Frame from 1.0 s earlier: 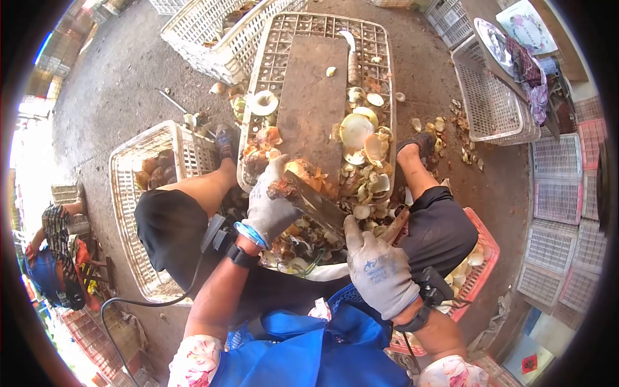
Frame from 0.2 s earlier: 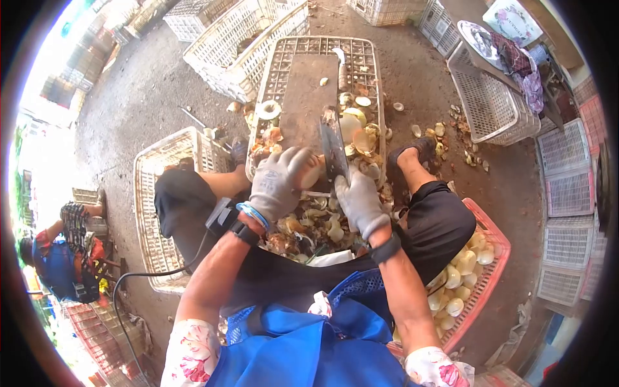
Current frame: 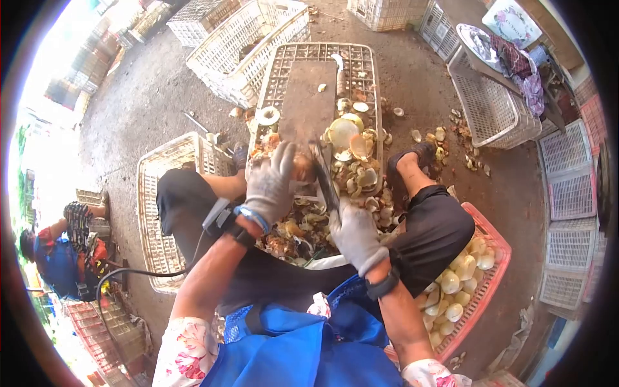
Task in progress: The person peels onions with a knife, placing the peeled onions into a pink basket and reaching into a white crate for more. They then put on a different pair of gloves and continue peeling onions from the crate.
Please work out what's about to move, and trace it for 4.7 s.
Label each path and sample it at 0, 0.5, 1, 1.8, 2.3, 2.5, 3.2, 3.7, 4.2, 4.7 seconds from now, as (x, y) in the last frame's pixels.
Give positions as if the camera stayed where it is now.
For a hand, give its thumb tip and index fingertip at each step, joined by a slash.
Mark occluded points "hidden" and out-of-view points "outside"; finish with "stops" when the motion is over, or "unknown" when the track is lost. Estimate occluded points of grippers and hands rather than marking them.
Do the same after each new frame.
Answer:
large dark cleaver knife: (325, 179) (299, 183) (290, 178) (317, 180) (305, 176) (305, 174) (307, 176) (310, 178) (303, 184) (308, 185)
brown unpeeled onion: (301, 167) (297, 175) (292, 170) (299, 176) (296, 175) (296, 173) (302, 173) (301, 177) (301, 180) (303, 182)
left hand: (290, 186)/(288, 144) (299, 189)/(283, 164) (303, 195)/(289, 169) (286, 174)/(285, 164) (284, 170)/(286, 164) (288, 169)/(281, 157) (303, 179)/(297, 159) (299, 180)/(293, 163) (293, 182)/(292, 171) (296, 184)/(290, 173)
right hand: (332, 211)/(339, 208) (328, 209)/(330, 198) (329, 205)/(324, 182) (324, 216)/(327, 215) (308, 209)/(315, 210) (311, 208)/(317, 209) (312, 210)/(318, 205) (313, 213)/(319, 208) (312, 221)/(316, 212) (313, 223)/(317, 211)

